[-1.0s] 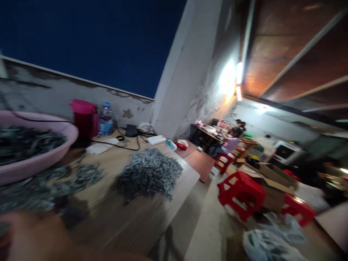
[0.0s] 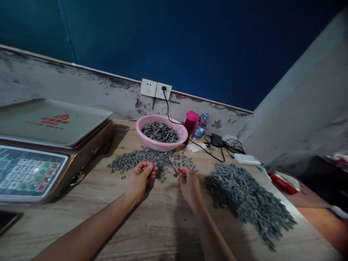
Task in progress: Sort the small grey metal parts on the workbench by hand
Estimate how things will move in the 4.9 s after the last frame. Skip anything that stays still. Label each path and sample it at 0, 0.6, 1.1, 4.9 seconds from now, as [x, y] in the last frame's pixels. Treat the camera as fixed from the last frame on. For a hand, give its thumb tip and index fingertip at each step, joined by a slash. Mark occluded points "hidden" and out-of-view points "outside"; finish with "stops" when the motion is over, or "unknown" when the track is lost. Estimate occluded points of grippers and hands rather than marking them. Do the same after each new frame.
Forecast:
small snips with red collar and dark handle: [180, 171] [162, 178] [163, 178] [192, 185]
small grey part: [153, 167] [155, 166] [156, 168] [167, 182]
left hand: [155, 164]/[152, 165] [154, 164]/[151, 165] [155, 167]/[151, 166] [172, 186]/[169, 180]
right hand: [183, 173]/[179, 168] [162, 182]/[160, 176] [165, 183]/[160, 175] [165, 186]/[166, 189]

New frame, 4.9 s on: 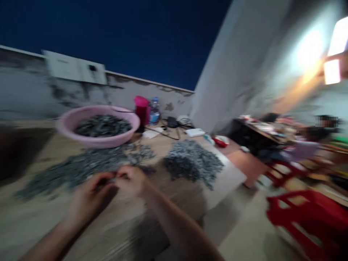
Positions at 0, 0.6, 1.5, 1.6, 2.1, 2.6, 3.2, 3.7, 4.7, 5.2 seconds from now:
small grey part: [115, 178] [111, 174] [110, 173] [110, 173] [112, 178] [112, 177] [111, 176] [163, 161] hidden hidden
left hand: [121, 179]/[119, 174] [109, 178]/[108, 176] [109, 177]/[108, 170] [109, 177]/[108, 170] [110, 182]/[112, 178] [111, 178]/[112, 175] [110, 179]/[112, 175] [107, 180]/[111, 176] [110, 183]/[112, 181] [111, 175]/[109, 174]
right hand: [113, 183]/[114, 185] [113, 173]/[115, 174] [111, 174]/[114, 171] [110, 175]/[113, 172] [108, 179]/[115, 178] [110, 177]/[115, 175] [108, 175]/[114, 174] [165, 157]/[162, 156] [121, 168]/[127, 167] [114, 174]/[119, 170]

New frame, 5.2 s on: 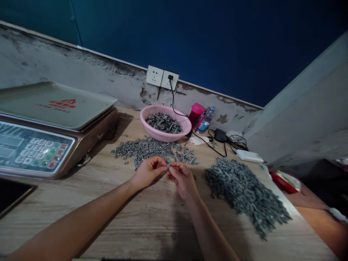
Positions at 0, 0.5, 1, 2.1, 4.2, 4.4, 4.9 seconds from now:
left hand: [168, 167]/[165, 166] [170, 174]/[167, 167] [168, 169]/[166, 165] [167, 173]/[171, 172] [169, 176]/[170, 173] [167, 173]/[169, 168] [167, 169]/[166, 166]
right hand: [171, 168]/[172, 165] [169, 168]/[171, 166] [169, 168]/[169, 168] [170, 173]/[171, 172] [172, 170]/[171, 173] [171, 170]/[171, 171] [179, 168]/[175, 164]

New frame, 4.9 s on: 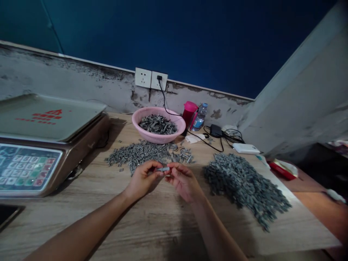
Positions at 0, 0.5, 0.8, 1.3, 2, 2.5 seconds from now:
left hand: [163, 171]/[162, 169] [165, 177]/[165, 173] [166, 178]/[166, 175] [165, 176]/[165, 175] [163, 172]/[160, 168] [166, 177]/[162, 173]
right hand: [174, 170]/[170, 166] [167, 174]/[168, 176] [167, 174]/[169, 173] [165, 174]/[168, 173] [167, 170]/[166, 170] [169, 173]/[169, 172]

